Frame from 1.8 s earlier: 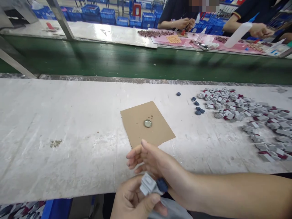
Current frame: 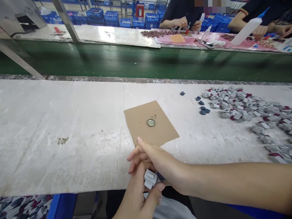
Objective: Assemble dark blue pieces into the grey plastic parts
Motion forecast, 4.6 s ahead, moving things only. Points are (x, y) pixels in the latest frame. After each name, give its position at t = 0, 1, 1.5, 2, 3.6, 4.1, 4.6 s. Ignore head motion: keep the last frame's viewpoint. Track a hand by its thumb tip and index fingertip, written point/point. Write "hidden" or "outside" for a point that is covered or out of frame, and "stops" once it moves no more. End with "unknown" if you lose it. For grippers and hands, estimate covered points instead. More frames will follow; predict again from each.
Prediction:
grey plastic part: (151, 179) (129, 195) hidden hidden hidden hidden hidden
grey plastic part: hidden hidden (229, 111) (209, 129) hidden hidden hidden
dark blue piece: hidden hidden hidden hidden (206, 124) (209, 126) (201, 128)
left hand: (161, 179)/(159, 170) (147, 170)/(150, 163) unknown
right hand: (136, 135)/(131, 159) (162, 133)/(150, 155) (221, 112)/(223, 106) (207, 132)/(201, 121) (203, 123)/(197, 120) (211, 130)/(204, 127) (197, 129)/(191, 128)

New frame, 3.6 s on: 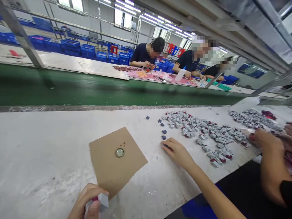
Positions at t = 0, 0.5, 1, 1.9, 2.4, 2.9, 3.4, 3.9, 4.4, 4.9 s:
grey plastic part: hidden hidden hidden (86, 187) (93, 194) (87, 201) (91, 207) (81, 199) (81, 201) (83, 208)
dark blue piece: (167, 146) (169, 148) (162, 151) (118, 153) (102, 194) (96, 196) (119, 154) (119, 152) (98, 180) (87, 191)
right hand: (164, 146)/(161, 143) (171, 152)/(166, 150) (160, 153)/(156, 152) (119, 154)/(114, 151) (106, 190)/(89, 191) (96, 192)/(89, 196) (121, 156)/(117, 154) (121, 154)/(116, 152) (106, 178)/(92, 174) (99, 189)/(80, 189)

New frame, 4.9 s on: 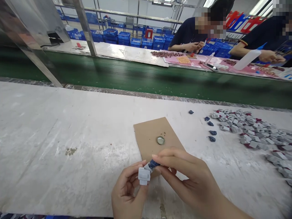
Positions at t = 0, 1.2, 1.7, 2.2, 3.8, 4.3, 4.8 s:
grey plastic part: hidden hidden hidden (234, 177) (134, 166) stops
grey plastic part: hidden hidden (253, 143) (234, 164) (213, 161) stops
grey plastic part: hidden hidden hidden (220, 171) (219, 178) stops
right hand: (162, 166)/(151, 160) (224, 134)/(225, 128) (243, 141)/(246, 136) (218, 169)/(226, 154) (178, 127)/(178, 121) (204, 120)/(203, 117) (186, 113)/(185, 113)

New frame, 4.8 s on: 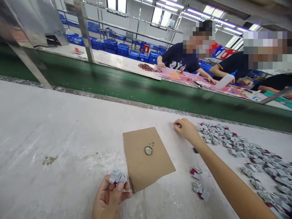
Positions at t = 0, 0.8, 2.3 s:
grey plastic part: (118, 178) (121, 181) (129, 185)
dark blue piece: (177, 124) (146, 162) (138, 182)
left hand: (127, 181)/(121, 179) (127, 182)/(123, 179) (136, 187)/(132, 187)
right hand: (173, 125)/(173, 125) (147, 163)/(141, 158) (144, 174)/(137, 183)

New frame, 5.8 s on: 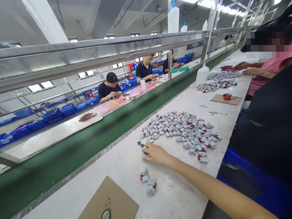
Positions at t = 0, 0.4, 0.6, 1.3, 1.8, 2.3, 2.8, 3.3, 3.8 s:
grey plastic part: (145, 176) (145, 176) (144, 174) outside outside outside outside outside outside
dark blue piece: (146, 152) (152, 153) (154, 152) (103, 201) (104, 215) outside outside outside outside
right hand: (144, 157)/(143, 150) (147, 154)/(147, 151) (150, 152)/(152, 152) (92, 218)/(94, 212) outside outside outside outside outside

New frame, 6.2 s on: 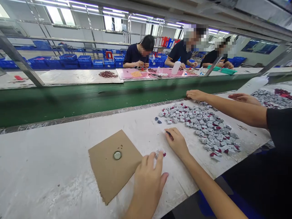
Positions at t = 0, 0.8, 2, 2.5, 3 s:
grey plastic part: (159, 155) (115, 176) (81, 197) (87, 203) (90, 213)
dark blue piece: (169, 134) (150, 146) (108, 157) (90, 185) (76, 201)
left hand: (165, 170)/(164, 152) (114, 182)/(110, 174) (78, 197)/(73, 192) (80, 205)/(74, 198) (80, 213)/(70, 207)
right hand: (167, 134)/(163, 132) (149, 148)/(148, 145) (111, 158)/(107, 158) (93, 185)/(90, 180) (93, 199)/(70, 207)

